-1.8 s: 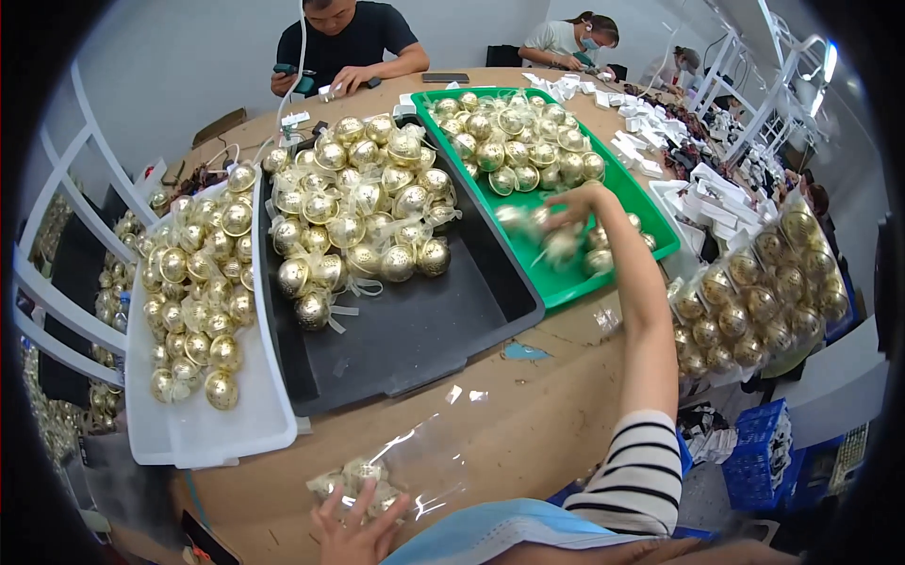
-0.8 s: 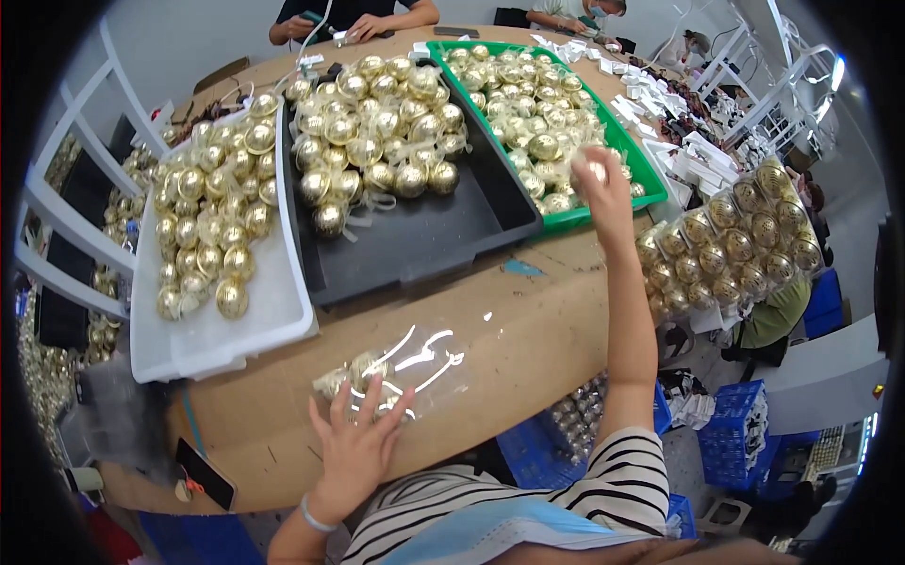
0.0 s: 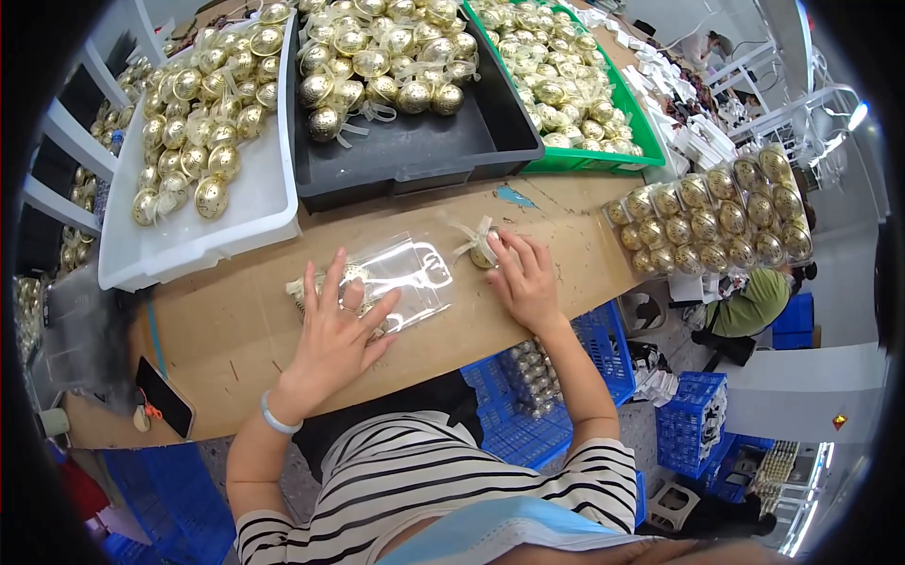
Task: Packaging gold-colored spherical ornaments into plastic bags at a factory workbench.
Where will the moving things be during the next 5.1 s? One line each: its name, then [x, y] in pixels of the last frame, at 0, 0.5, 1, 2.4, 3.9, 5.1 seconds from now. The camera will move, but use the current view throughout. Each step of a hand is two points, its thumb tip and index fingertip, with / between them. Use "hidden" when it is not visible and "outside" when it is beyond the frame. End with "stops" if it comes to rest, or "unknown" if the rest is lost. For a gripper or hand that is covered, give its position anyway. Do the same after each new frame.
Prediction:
clear plastic bag of gold ornaments: [379, 287] [384, 283] [387, 276] [379, 289] [339, 379] [313, 427]
gold ball ornament with ribbon: [485, 249] [397, 261] [389, 255] [389, 253] hidden hidden
left hand: [388, 337]/[397, 293] [386, 338]/[400, 282] [387, 333]/[407, 290] [382, 324]/[384, 239] [384, 368]/[319, 353] [313, 402]/[251, 394]
right hand: [495, 267]/[494, 235] [421, 282]/[404, 242] [547, 148]/[556, 135] [445, 294]/[423, 248] [401, 285]/[395, 287] [381, 371]/[358, 324]

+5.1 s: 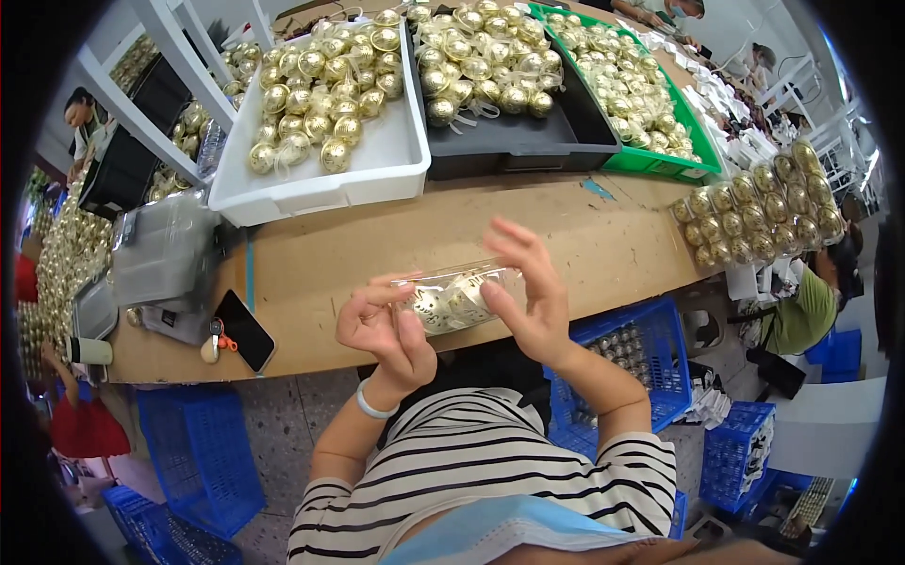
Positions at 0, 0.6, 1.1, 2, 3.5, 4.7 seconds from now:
clear plastic bag of gold ornaments: [450, 299] [449, 296] [445, 274] [544, 314] [677, 255] [677, 255]
stack of clear plastic bags: hidden hidden hidden hidden [153, 228] [448, 287]
left hand: [423, 319]/[371, 295] [415, 304]/[389, 297] [408, 303]/[386, 320] [516, 284]/[524, 261] [131, 250]/[123, 276] [466, 234]/[463, 217]
right hand: [497, 286]/[482, 245] [472, 313]/[472, 279] [464, 295]/[462, 282] [547, 312]/[530, 280] [414, 265]/[398, 221] [490, 278]/[526, 239]

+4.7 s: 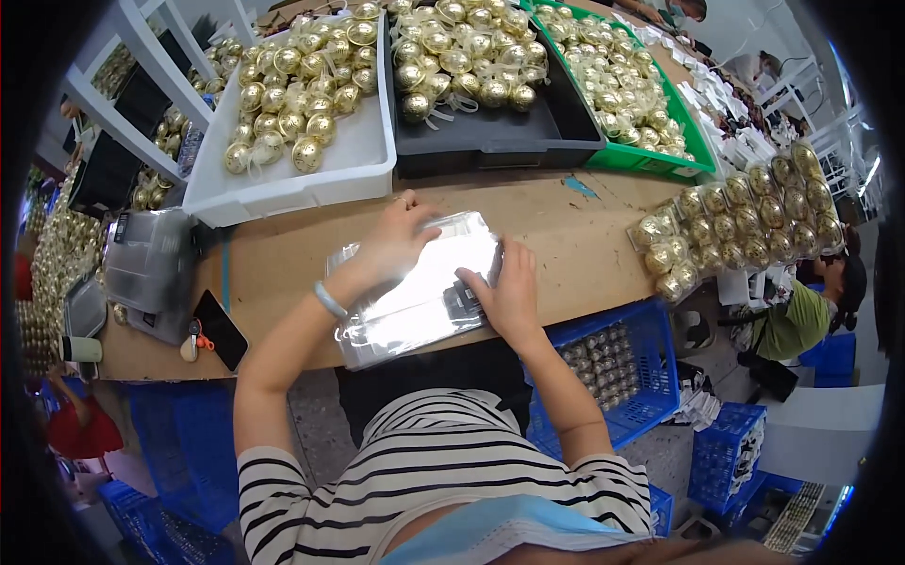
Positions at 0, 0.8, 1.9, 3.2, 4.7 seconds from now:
single clear plastic bag: hidden [419, 291] [372, 297] [354, 327] [343, 326]
left hand: [438, 233]/[436, 216] [441, 330]/[451, 289] [335, 320]/[295, 194] [283, 299]/[304, 299] [403, 389]/[334, 402]
right hand: [462, 279]/[501, 238] [477, 338]/[462, 329] [384, 341]/[416, 241] [372, 314]/[374, 309] [385, 344]/[338, 318]

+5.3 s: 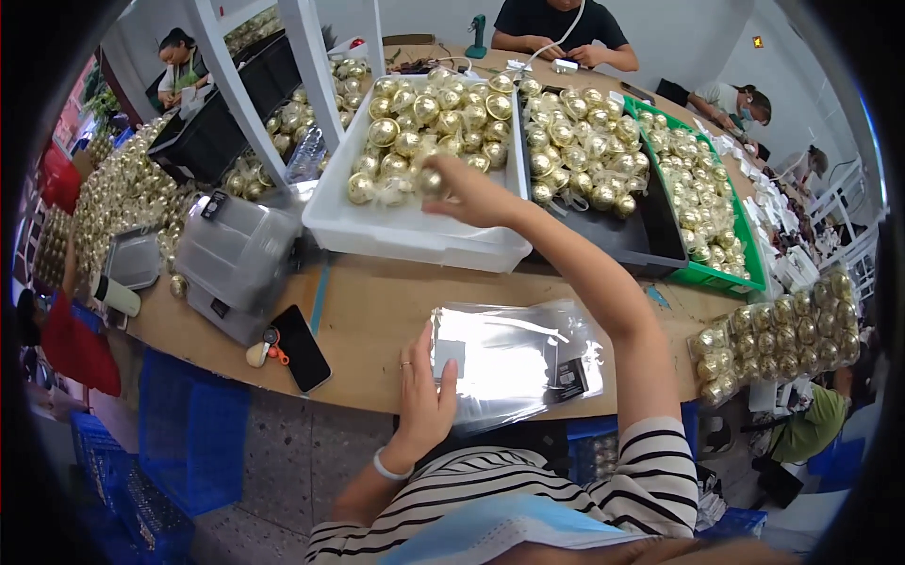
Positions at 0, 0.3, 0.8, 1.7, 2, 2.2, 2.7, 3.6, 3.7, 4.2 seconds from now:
single clear plastic bag: [502, 364] [514, 361] [525, 353] [507, 348] stops
gold ball ornament with ribbon: [430, 181] [559, 244] [633, 318] [485, 335] [476, 333] [481, 334] [480, 339] [478, 334] [477, 334] [471, 331]
gold ball ornament with ribbon: [446, 189] [446, 189] [446, 189] [446, 189] [446, 189] [446, 189] [560, 220] [525, 366] [523, 366] [486, 363]
left hand: [448, 358]/[432, 334] [469, 342]/[448, 336] [470, 330]/[451, 347] [502, 401]/[511, 348] [502, 399]/[512, 352] [503, 400]/[513, 355] [503, 399]/[513, 356] [498, 395]/[500, 338] [498, 395]/[502, 339] [500, 398]/[513, 355]
right hand: [437, 211]/[431, 168] [551, 272]/[555, 205] [616, 330]/[635, 297] [498, 356]/[495, 313] [593, 352]/[578, 343] [510, 223]/[488, 195] [576, 220]/[548, 201] [536, 389]/[516, 349] [536, 388]/[514, 349] [498, 386]/[483, 356]

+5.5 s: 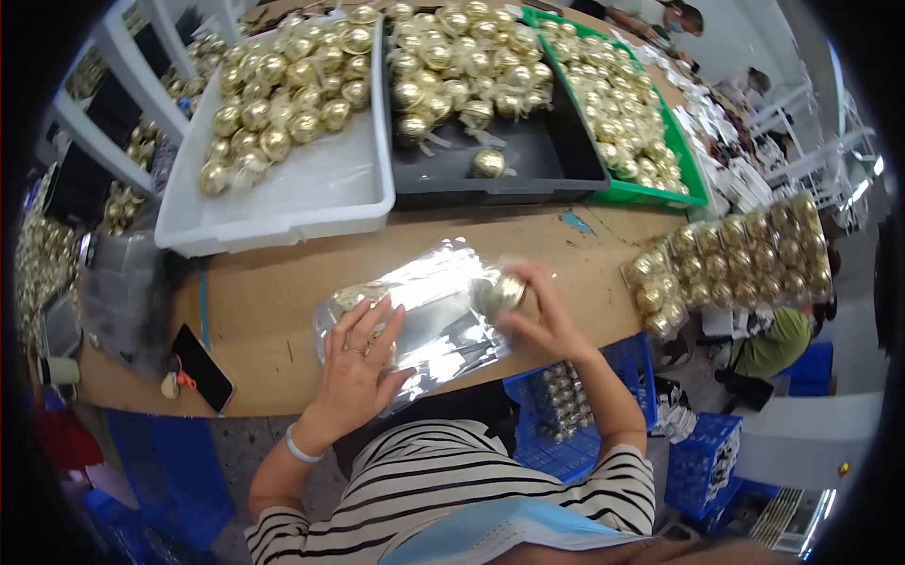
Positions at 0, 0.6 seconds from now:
gold ball ornament with ribbon: [502, 292] [398, 300]
left hand: [405, 372]/[404, 316] [403, 368]/[421, 329]
right hand: [505, 308]/[514, 263] [493, 294]/[468, 264]

